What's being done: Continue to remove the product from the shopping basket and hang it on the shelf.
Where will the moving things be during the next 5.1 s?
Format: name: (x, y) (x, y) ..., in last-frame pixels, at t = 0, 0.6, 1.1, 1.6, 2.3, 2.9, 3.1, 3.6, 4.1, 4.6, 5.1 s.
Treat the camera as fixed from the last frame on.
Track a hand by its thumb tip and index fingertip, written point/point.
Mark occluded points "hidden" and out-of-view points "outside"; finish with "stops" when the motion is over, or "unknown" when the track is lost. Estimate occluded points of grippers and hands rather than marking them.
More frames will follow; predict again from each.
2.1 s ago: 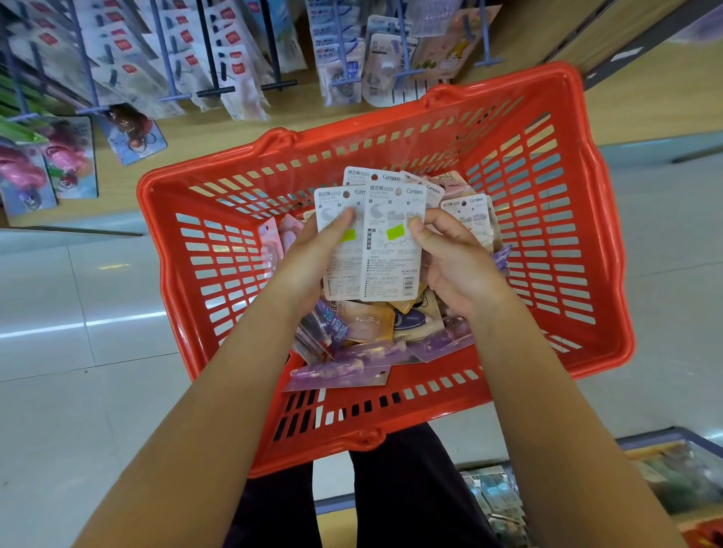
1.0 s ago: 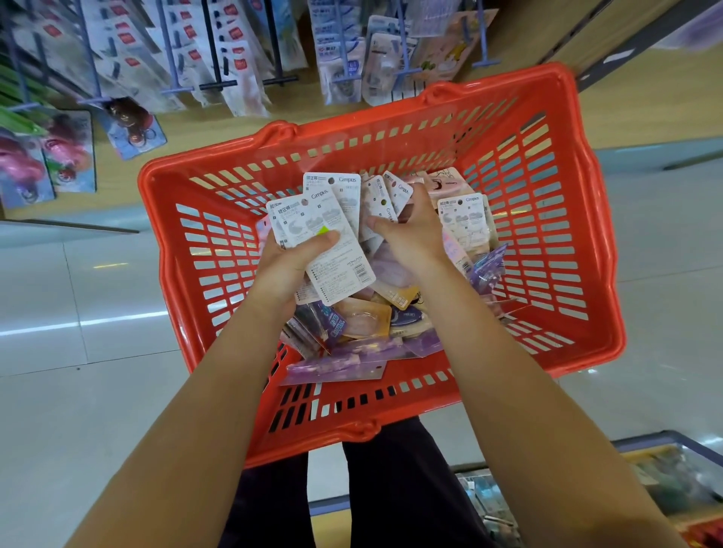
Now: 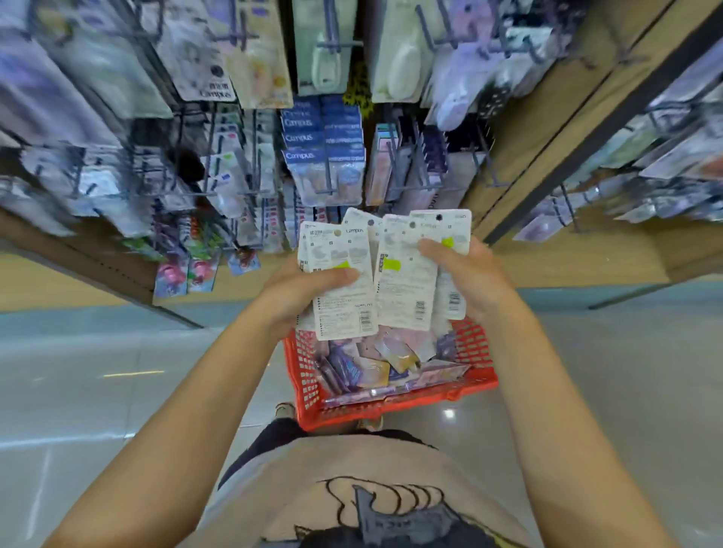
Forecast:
pink correction tape pack: (448, 260) (372, 167) (334, 133) (376, 73) (432, 46) (416, 25) (409, 35) (381, 17) outside outside outside
purple correction tape pack: (406, 272) (327, 207) (297, 190) (343, 153) (322, 88) (358, 65) (343, 76) (280, 49) outside outside outside
left hand: (354, 276)/(347, 256) (258, 223)/(248, 200) (251, 184)/(263, 169) (337, 158)/(319, 121) (303, 99)/(304, 87) (337, 78)/(326, 50) (334, 82)/(311, 59) (272, 55)/(266, 36) (196, 9)/outside outside outside
right hand: (420, 246)/(418, 236) (330, 159)/(332, 154) (290, 141)/(300, 125) (323, 93)/(336, 73) (418, 26)/outside outside outside outside outside outside outside

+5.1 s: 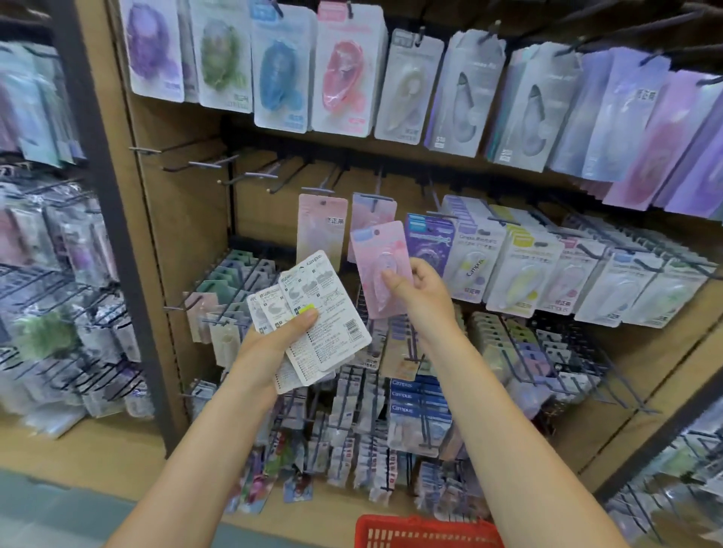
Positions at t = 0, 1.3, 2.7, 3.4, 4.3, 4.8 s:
pink correction tape pack: (382, 269) (370, 232) stops
purple correction tape pack: (327, 310) (339, 290) (430, 285) (424, 258) stops
purple correction tape pack: hidden hidden (340, 272) (356, 263) (399, 308) (379, 310)
white and lilac correction tape pack: hidden (316, 323) (345, 329) (352, 316) (358, 330) (369, 336)
white and blue correction tape pack: hidden (288, 309) (300, 311) (309, 295) (316, 311) (327, 314)
left hand: (318, 317)/(317, 302) (333, 307)/(333, 291) (349, 317)/(342, 296) (360, 304)/(352, 283) (367, 319)/(362, 303) (375, 325)/(375, 308)
right hand: (387, 270)/(389, 265) (343, 308)/(341, 295) (432, 287)/(441, 278) (430, 273)/(448, 265) (418, 303)/(421, 313) (380, 318)/(396, 308)

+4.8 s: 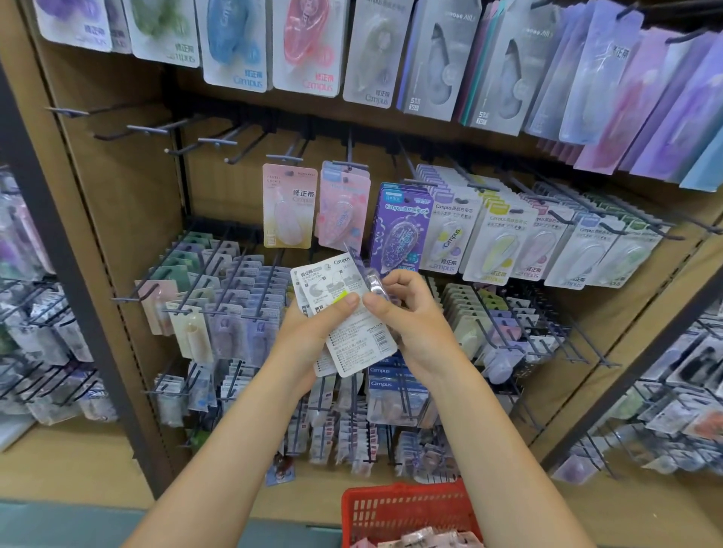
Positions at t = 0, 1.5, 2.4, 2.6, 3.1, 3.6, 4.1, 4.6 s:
purple correction tape pack: (372, 282) (401, 238) (402, 216) stops
white and lilac correction tape pack: (349, 314) (342, 292) (365, 288) (378, 287) (400, 266) (384, 290) (398, 289) (464, 241)
white and blue correction tape pack: (303, 294) (296, 272) (325, 274) (343, 284) (350, 295) (353, 297) (355, 288) (389, 271)
left hand: (355, 302)/(353, 284) (347, 273)/(339, 258) (375, 276)/(370, 267) (383, 275)/(383, 265) (357, 290)/(350, 276) (379, 286)/(371, 270) (385, 281)/(376, 261) (404, 274)/(388, 252)
right hand: (360, 294)/(376, 283) (406, 231)/(413, 236) (390, 277)/(411, 273) (378, 297)/(385, 294) (405, 278)/(403, 260) (380, 297)/(386, 273) (408, 293)/(408, 293) (470, 247)/(469, 246)

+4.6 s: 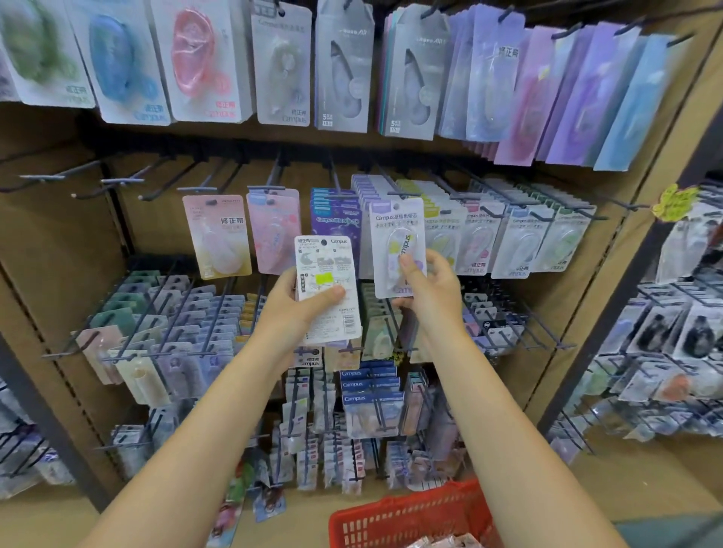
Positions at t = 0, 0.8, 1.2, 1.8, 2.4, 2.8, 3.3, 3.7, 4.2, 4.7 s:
white and blue correction tape pack: (328, 288) (327, 286) (366, 277) (339, 288) (366, 293) (473, 284) (542, 259) (531, 249) stops
white and lilac correction tape pack: hidden (294, 284) (327, 300) (314, 298) (319, 296) (399, 293) (492, 289) (515, 297) (525, 312) (447, 278)
left hand: (340, 290)/(325, 268) (339, 285)/(328, 270) (349, 302)/(350, 281) (330, 285)/(334, 274) (344, 300)/(336, 273) (406, 298)/(402, 284) (497, 285)/(490, 275) (523, 288)/(503, 280) (520, 298)/(495, 274) (436, 296)/(428, 289)
right hand: (404, 253)/(405, 252) (385, 282)/(396, 289) (366, 297)/(357, 294) (349, 293)/(344, 268) (369, 298)/(365, 289) (476, 294)/(470, 286) (549, 263)/(542, 258) (542, 265)/(556, 263) (534, 317)/(542, 287) (453, 296)/(455, 288)

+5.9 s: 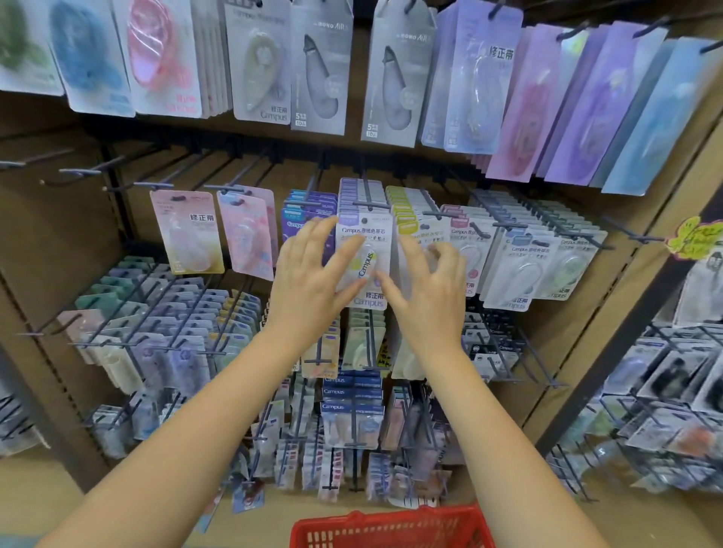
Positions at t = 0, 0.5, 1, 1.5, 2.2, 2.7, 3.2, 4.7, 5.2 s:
white and lilac correction tape pack: (364, 259) (360, 243) stops
pink correction tape pack: hidden hidden outside outside outside outside outside outside (397, 524)
bunch of pink-yellow correction tape packs: hidden hidden hidden hidden outside outside outside outside (339, 505)
left hand: (360, 271)/(349, 234) (362, 254)/(356, 217) (372, 353)/(360, 334) outside outside outside outside outside (342, 491)/(342, 486)
right hand: (383, 270)/(406, 238) (374, 254)/(389, 210) (426, 352)/(426, 332) outside outside outside outside outside (392, 528)/(394, 507)

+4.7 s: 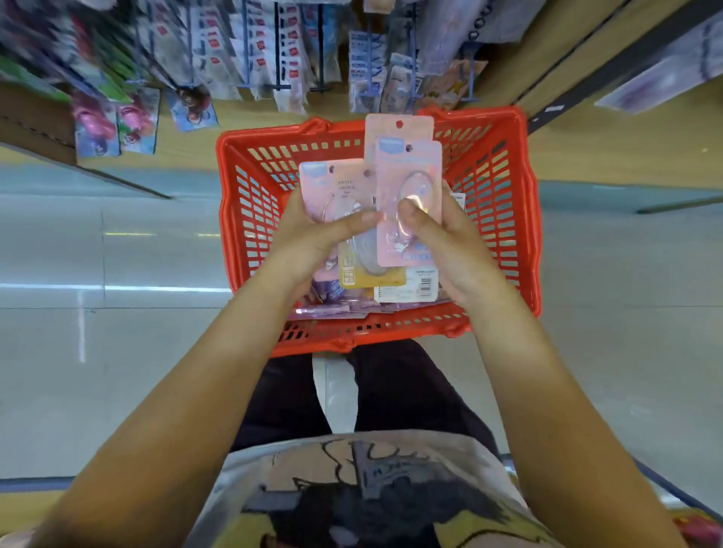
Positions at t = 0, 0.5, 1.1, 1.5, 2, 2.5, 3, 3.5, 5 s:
pink correction tape pack: (409, 202) (256, 44) hidden hidden hidden hidden hidden hidden hidden
white-backed correction tape pack: (408, 284) (372, 284) outside hidden hidden hidden hidden hidden hidden
bunch of pink-yellow correction tape packs: (345, 220) (175, 64) outside hidden hidden hidden hidden hidden hidden
left hand: (379, 226)/(352, 192) (156, 11)/(177, 8) unknown
right hand: (397, 205)/(396, 188) (301, 104)/(333, 54) unknown

